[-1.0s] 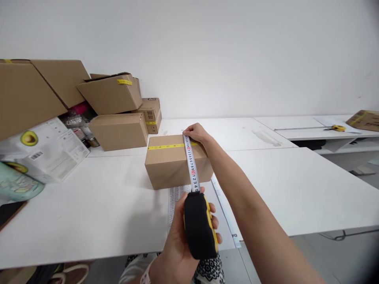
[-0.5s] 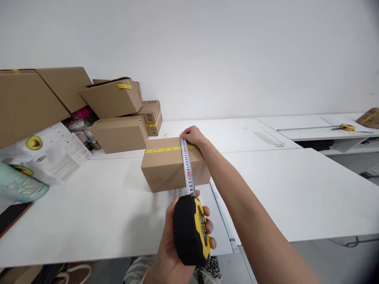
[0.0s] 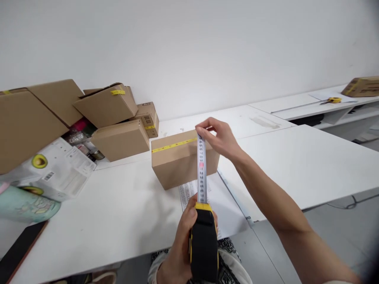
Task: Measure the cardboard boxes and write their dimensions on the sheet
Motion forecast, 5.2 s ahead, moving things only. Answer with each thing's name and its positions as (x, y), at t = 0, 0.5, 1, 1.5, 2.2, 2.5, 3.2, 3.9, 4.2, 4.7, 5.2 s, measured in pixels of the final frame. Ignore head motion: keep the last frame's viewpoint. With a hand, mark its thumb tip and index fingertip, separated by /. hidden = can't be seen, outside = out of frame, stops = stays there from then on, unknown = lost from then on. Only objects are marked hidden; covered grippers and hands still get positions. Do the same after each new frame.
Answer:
yellow and black tape measure: (204, 243) (164, 229) (175, 204) (188, 195) (184, 199) stops
black and white pen: hidden (200, 200) (230, 185) (232, 181) stops
left hand: (196, 205)/(204, 197) (178, 222)/(169, 193) (185, 202)/(183, 187) (196, 197)/(195, 185) (228, 227)/(223, 212) (227, 222)/(221, 215) (224, 230)/(216, 209) stops
right hand: (196, 132)/(197, 136) (207, 192)/(201, 192) (213, 190)/(217, 193) (213, 186)/(216, 188) (210, 188)/(215, 190) (210, 189)/(215, 192) (210, 190)/(215, 192) stops

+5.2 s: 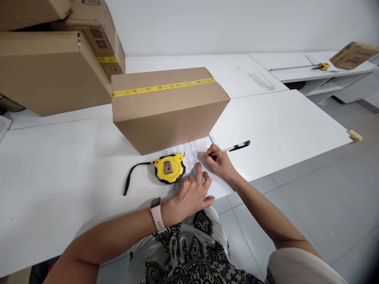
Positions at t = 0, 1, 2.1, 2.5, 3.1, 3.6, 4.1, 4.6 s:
yellow and black tape measure: (169, 169) (169, 169) (169, 169) (169, 169) (170, 168) (168, 172) (146, 139) (149, 212)
black and white pen: (228, 149) (228, 148) (228, 148) (228, 149) (217, 183) stops
left hand: (211, 195)/(204, 175) (211, 195)/(204, 175) (210, 195)/(204, 175) (210, 194)/(204, 175) (184, 179)/(177, 158) (179, 199)/(159, 151) (146, 166)/(134, 111) (148, 238)/(162, 182)
right hand: (204, 157)/(208, 158) (204, 157)/(209, 158) (205, 155)/(210, 157) (206, 153)/(210, 157) (217, 155)/(206, 148) (209, 159)/(197, 161) (198, 104)/(211, 133) (213, 102)/(236, 107)

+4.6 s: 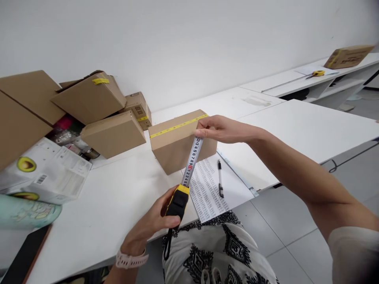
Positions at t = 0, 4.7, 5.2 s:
yellow and black tape measure: (177, 204) (112, 172) (105, 175)
right hand: (196, 130)/(212, 129) (201, 132)/(192, 131) (200, 135)/(196, 134)

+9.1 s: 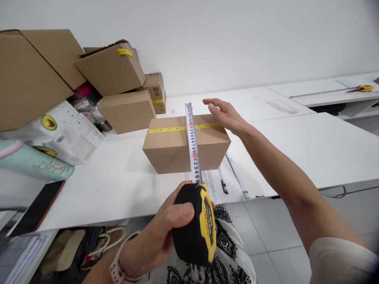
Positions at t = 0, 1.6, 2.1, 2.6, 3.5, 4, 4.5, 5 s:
yellow and black tape measure: (195, 224) (202, 240) (120, 193) (130, 157) (134, 134) (152, 132) (156, 133) (160, 133)
black and white pen: (223, 181) (223, 181) (223, 181) (223, 181) (223, 181) (226, 167) (257, 171) (251, 167)
left hand: (191, 208)/(207, 198) (189, 227)/(210, 203) (104, 201)/(111, 174) (123, 145)/(131, 139) (134, 121)/(139, 122) (157, 125)/(160, 117) unknown
right hand: (207, 106)/(201, 103) (183, 114)/(190, 115) (238, 131)/(229, 132) (213, 125)/(214, 134) (210, 117)/(212, 124) (223, 172)/(220, 165) (253, 170)/(246, 162) (239, 162)/(232, 162)

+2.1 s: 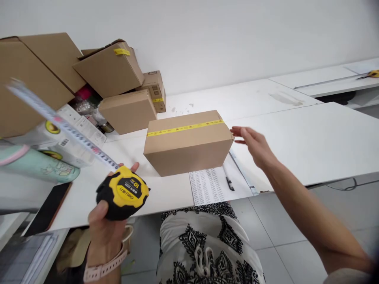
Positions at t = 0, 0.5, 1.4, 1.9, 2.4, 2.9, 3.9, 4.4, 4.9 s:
brown cardboard box with yellow tape: (188, 142) (184, 137) (182, 140) stops
yellow and black tape measure: (123, 193) (131, 157) (135, 134) (152, 131) (157, 132) (161, 132) stops
black and white pen: (227, 177) (227, 177) (227, 177) (228, 163) (260, 167) (253, 163) (236, 150) stops
left hand: (107, 201)/(113, 175) (123, 145)/(131, 139) (133, 121)/(138, 122) (157, 123)/(159, 116) unknown
right hand: (240, 126)/(230, 128) (213, 121)/(214, 130) (210, 114)/(213, 120) (226, 168)/(223, 161) (256, 165)/(249, 157) (242, 157)/(234, 158) (218, 160)/(223, 163) stops

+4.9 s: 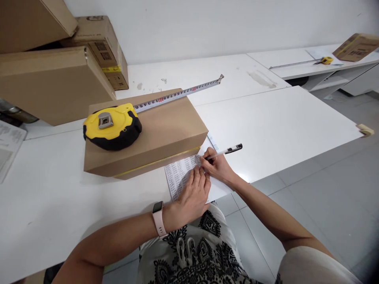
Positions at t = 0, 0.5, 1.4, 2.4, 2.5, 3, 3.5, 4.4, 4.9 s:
black and white pen: (223, 152) (224, 152) (224, 151) (225, 152) (225, 152) (225, 150) (226, 149) (225, 149) (215, 162)
right hand: (199, 159)/(205, 161) (199, 158)/(205, 160) (201, 157)/(207, 161) (202, 157)/(207, 160) (201, 157)/(207, 160) (202, 157)/(207, 160) (203, 156)/(208, 160) (203, 155)/(209, 159) (212, 148)/(205, 144)

